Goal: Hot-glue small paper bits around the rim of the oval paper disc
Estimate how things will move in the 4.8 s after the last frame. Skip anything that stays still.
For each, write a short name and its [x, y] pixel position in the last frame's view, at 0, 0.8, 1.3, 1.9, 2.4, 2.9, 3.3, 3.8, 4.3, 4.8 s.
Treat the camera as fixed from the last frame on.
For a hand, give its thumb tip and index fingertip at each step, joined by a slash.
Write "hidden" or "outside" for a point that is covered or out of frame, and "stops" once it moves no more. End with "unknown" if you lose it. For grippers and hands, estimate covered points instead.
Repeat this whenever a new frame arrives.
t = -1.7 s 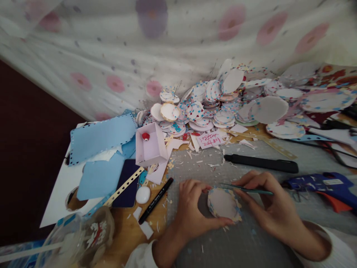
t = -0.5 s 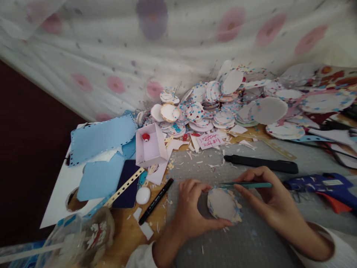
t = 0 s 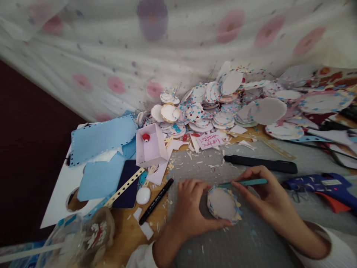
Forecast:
teal tweezers: [243, 183] [242, 184] [254, 183] [242, 186] [245, 186] [272, 175] [271, 175] [262, 179] [254, 182] [184, 159]
right hand: [233, 182]/[242, 178] [234, 184]/[242, 180] [242, 182]/[253, 180] [235, 186]/[241, 183] [239, 186]/[246, 184] [257, 175]/[277, 173] [256, 175]/[276, 173] [248, 179]/[265, 180] [244, 183]/[257, 184] [184, 159]/[186, 160]

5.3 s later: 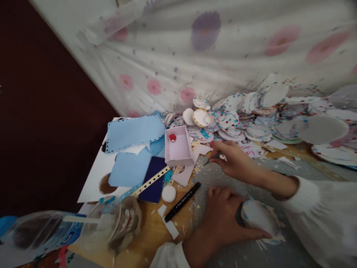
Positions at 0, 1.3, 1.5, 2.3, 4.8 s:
teal tweezers: [214, 158] [291, 205] [289, 205] [290, 204] [234, 218]
small pale yellow paper bit: hidden [243, 196] [242, 197] [243, 198] [240, 187]
left hand: [274, 242]/[251, 203] [241, 200]/[246, 201] [239, 199]/[245, 201] [242, 200]/[248, 203] [242, 197]/[235, 217]
right hand: [212, 159]/[214, 159] [282, 201]/[297, 211] [283, 203]/[298, 212] [286, 203]/[298, 208] unknown

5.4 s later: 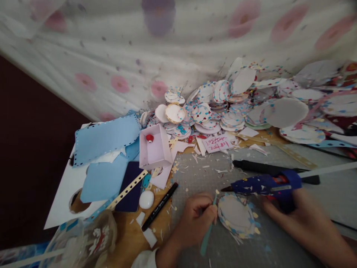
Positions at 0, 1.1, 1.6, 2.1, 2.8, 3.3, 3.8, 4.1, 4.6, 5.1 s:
teal tweezers: [210, 225] [210, 226] [208, 226] [237, 241] [297, 203] [268, 199] [268, 200] [265, 199] [263, 200] [264, 202]
oval paper disc with decorated rim: [237, 215] [237, 215] [237, 215] [237, 215] [235, 214] [235, 213] [234, 207] stops
blue hot glue gun: [268, 185] [267, 188] [297, 193] [347, 200] stops
small pale yellow paper bit: [217, 192] [219, 193] [210, 187] [222, 185] [243, 182] [226, 191] [224, 190] stops
left hand: [220, 205]/[209, 225] [221, 207]/[210, 227] [213, 202]/[212, 224] [224, 203]/[230, 228] [240, 219]/[218, 194] [255, 242]/[220, 198] [247, 227]/[222, 198] [251, 228]/[224, 196] stops

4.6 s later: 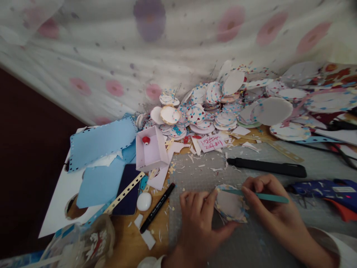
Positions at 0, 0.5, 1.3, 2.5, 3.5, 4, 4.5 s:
teal tweezers: [254, 195] [255, 197] [254, 196] [256, 184] [269, 186] [273, 191] [273, 181]
left hand: [244, 223]/[219, 193] [242, 222]/[219, 194] [242, 222]/[221, 194] [236, 226]/[213, 187] [234, 225]/[220, 192] [231, 221]/[217, 191] [231, 222]/[214, 186]
right hand: [243, 187]/[257, 195] [244, 189]/[257, 197] [242, 189]/[255, 197] [244, 179]/[242, 179] [255, 184]/[253, 190] [256, 189]/[252, 191] [260, 177]/[259, 181]

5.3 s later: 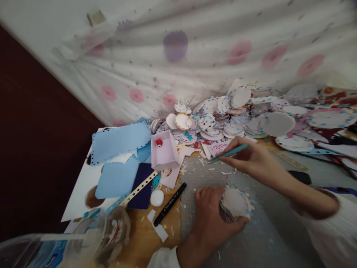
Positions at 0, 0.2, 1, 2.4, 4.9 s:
teal tweezers: [228, 154] [199, 158] [261, 167] [265, 197] [228, 220]
blue hot glue gun: [341, 191] [341, 191] [341, 191] [341, 191] [305, 179]
small pale paper bit: hidden hidden hidden [226, 193] [222, 187]
left hand: [248, 223]/[229, 193] [249, 223]/[229, 195] [247, 223]/[227, 191] [224, 194]/[228, 197] [227, 196]/[226, 221]
right hand: [218, 156]/[225, 155] [193, 160]/[197, 159] [245, 169]/[255, 167] [256, 196]/[268, 202] [287, 188]/[303, 190]

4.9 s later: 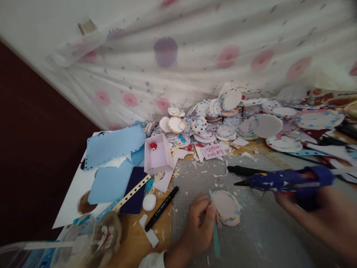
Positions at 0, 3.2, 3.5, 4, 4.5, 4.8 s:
teal tweezers: [215, 226] [263, 209] [257, 191] [250, 195] stops
blue hot glue gun: [290, 182] [325, 199] stops
small pale paper bit: [210, 191] hidden [220, 183] [214, 189] stops
left hand: [214, 201]/[215, 226] [210, 186]/[213, 209] [214, 192]/[210, 207] [221, 203]/[219, 212] stops
right hand: [274, 191]/[290, 194] [247, 197]/[262, 215] [247, 183]/[258, 190] [238, 187]/[250, 196] [236, 188]/[247, 197] [237, 188]/[246, 198]

